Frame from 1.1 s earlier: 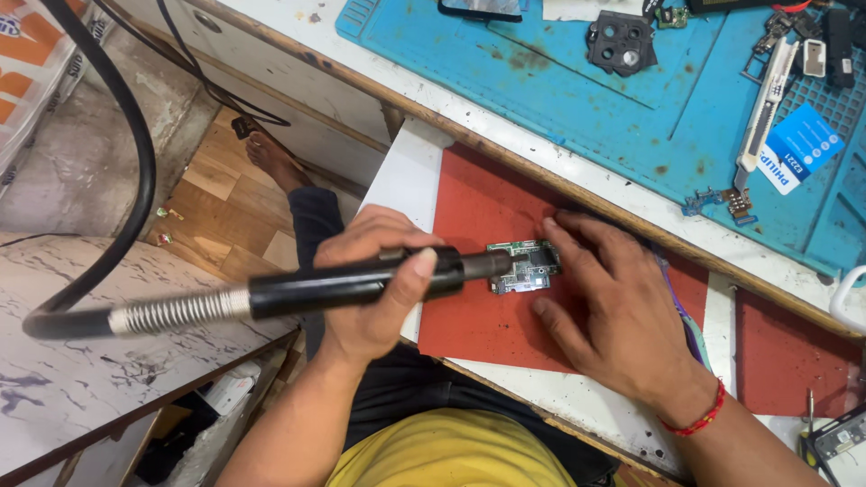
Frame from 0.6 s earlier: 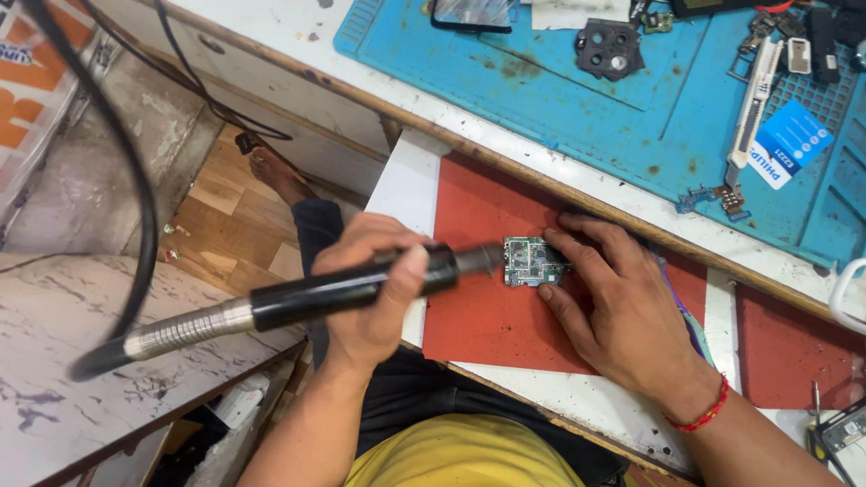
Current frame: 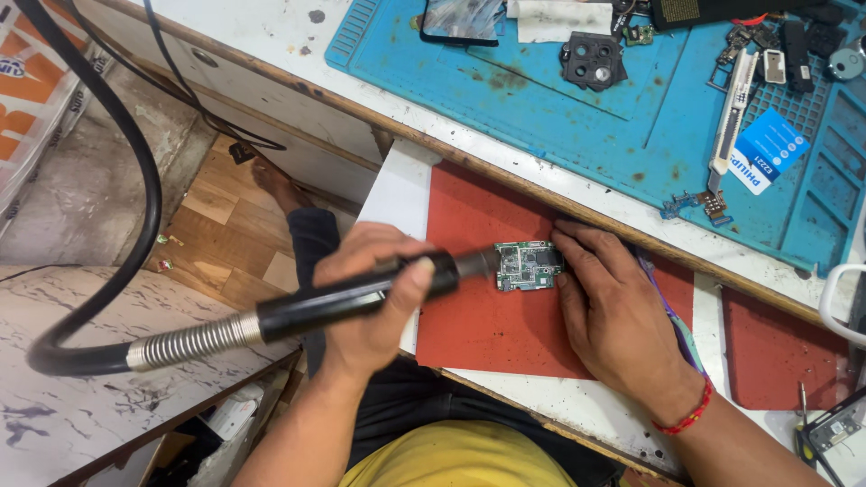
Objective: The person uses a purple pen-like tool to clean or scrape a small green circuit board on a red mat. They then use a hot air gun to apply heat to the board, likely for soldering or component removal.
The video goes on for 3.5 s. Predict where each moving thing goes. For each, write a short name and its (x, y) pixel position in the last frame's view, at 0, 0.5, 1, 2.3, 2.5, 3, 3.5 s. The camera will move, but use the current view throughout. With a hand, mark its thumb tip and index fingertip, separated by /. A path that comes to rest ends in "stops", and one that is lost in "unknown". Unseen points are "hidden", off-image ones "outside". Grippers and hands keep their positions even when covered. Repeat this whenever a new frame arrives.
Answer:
black hot air gun: (352, 298) (369, 295) (383, 306) (383, 309) (384, 304) (390, 310) (393, 313)
small green circuit board: (528, 265) (516, 273) (519, 282) (514, 273) (515, 275) (516, 272) hidden
left hand: (431, 281)/(432, 262) (454, 287)/(444, 256) (456, 284)/(444, 259) (451, 290)/(444, 260) (461, 293)/(449, 261) stops

